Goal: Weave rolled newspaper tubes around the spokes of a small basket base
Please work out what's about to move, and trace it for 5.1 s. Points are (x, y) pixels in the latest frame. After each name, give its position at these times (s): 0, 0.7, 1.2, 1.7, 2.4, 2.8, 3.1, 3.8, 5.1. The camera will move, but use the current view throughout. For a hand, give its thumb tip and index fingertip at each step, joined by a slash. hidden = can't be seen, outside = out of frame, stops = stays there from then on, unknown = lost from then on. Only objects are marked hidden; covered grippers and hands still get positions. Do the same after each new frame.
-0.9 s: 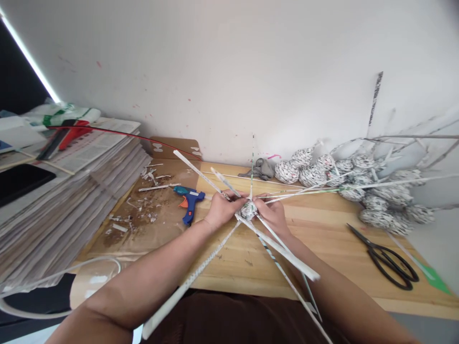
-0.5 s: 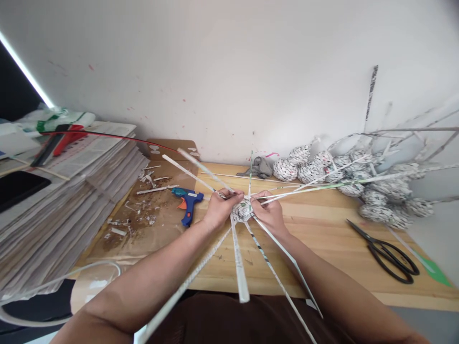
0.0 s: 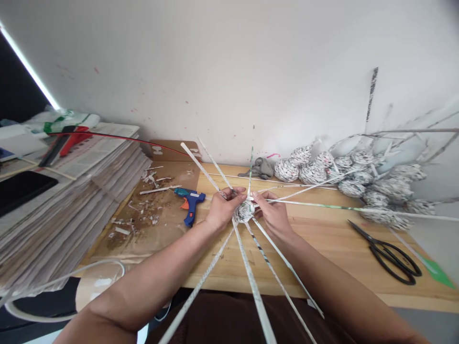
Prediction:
small woven newspaper basket base with long spokes: (245, 211) (241, 208) (239, 202) (243, 208) (247, 210) (251, 209) (255, 205) (248, 215) (245, 217)
left hand: (249, 196)/(245, 191) (246, 195)/(241, 190) (241, 191)/(237, 187) (246, 193)/(242, 189) (250, 197)/(247, 194) (249, 204)/(249, 192) (246, 213)/(250, 191) (243, 208)/(248, 198) (249, 203)/(240, 200)
right hand: (252, 192)/(257, 202) (261, 192)/(260, 192) (243, 208)/(246, 195) (244, 202)/(248, 199) (249, 196)/(249, 197) (252, 194)/(254, 198) (256, 190)/(256, 192) (250, 201)/(247, 202) (248, 204)/(243, 198)

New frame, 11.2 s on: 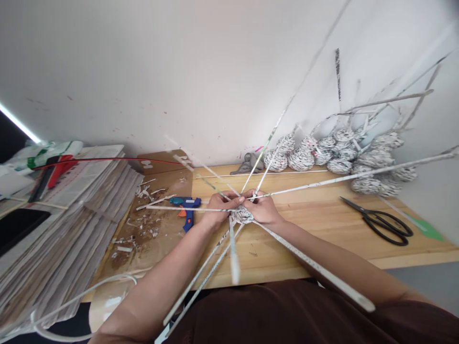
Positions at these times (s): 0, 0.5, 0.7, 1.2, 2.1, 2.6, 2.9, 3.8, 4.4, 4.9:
small woven newspaper basket base with long spokes: (243, 214) (241, 212) (242, 213) (242, 213) (237, 205) (229, 197) (228, 194) (240, 197) (241, 204) (244, 211)
left hand: (245, 200)/(242, 198) (242, 196)/(241, 198) (243, 197)/(242, 200) (245, 201)/(239, 201) (238, 193)/(232, 196) (229, 184)/(226, 185) (225, 182)/(221, 186) (238, 189)/(233, 191) (239, 194)/(235, 194) (242, 199)/(239, 199)
right hand: (241, 199)/(243, 200) (239, 199)/(242, 194) (241, 193)/(245, 194) (241, 194)/(246, 197) (243, 195)/(241, 196) (244, 199)/(239, 189) (232, 209)/(232, 197) (252, 192)/(251, 191) (245, 194)/(249, 200) (244, 199)/(245, 200)

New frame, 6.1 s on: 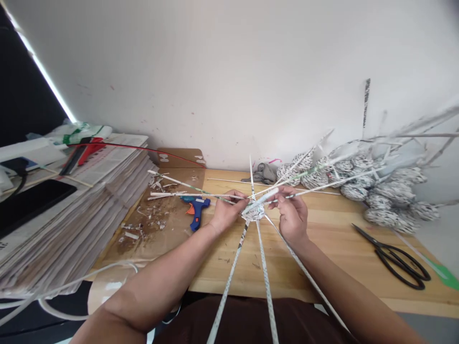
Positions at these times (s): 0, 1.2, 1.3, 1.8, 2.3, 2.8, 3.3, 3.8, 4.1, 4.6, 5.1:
small woven newspaper basket base with long spokes: (253, 210) (253, 214) (253, 214) (251, 218) (247, 221) (242, 223) (239, 230) (234, 233) (235, 232) (237, 233) (241, 230)
left hand: (251, 200)/(246, 200) (251, 202)/(250, 201) (251, 202)/(250, 201) (247, 207)/(249, 206) (242, 210)/(244, 209) (238, 209)/(237, 210) (241, 219)/(236, 219) (234, 219)/(232, 217) (234, 221)/(233, 219) (237, 221)/(233, 222) (236, 229)/(234, 213)
right hand: (278, 196)/(276, 190) (254, 202)/(253, 203) (254, 202)/(253, 204) (252, 207)/(249, 211) (248, 212)/(246, 217) (248, 213)/(250, 208) (241, 219)/(246, 220) (239, 226)/(238, 220) (237, 226)/(238, 224) (235, 226)/(240, 226) (242, 222)/(242, 223)

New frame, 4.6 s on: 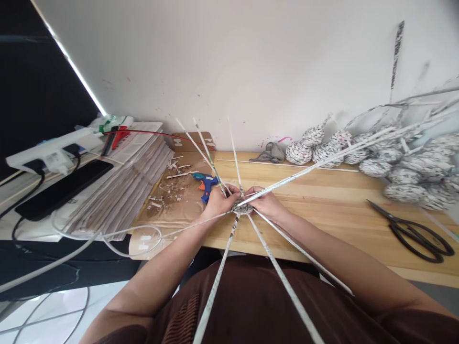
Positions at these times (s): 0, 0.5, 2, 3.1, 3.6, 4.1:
right hand: (240, 198)/(245, 198) (247, 195)/(247, 196) (248, 203)/(246, 201) (250, 196)/(250, 196) (249, 192)/(249, 201) (253, 201)/(249, 199)

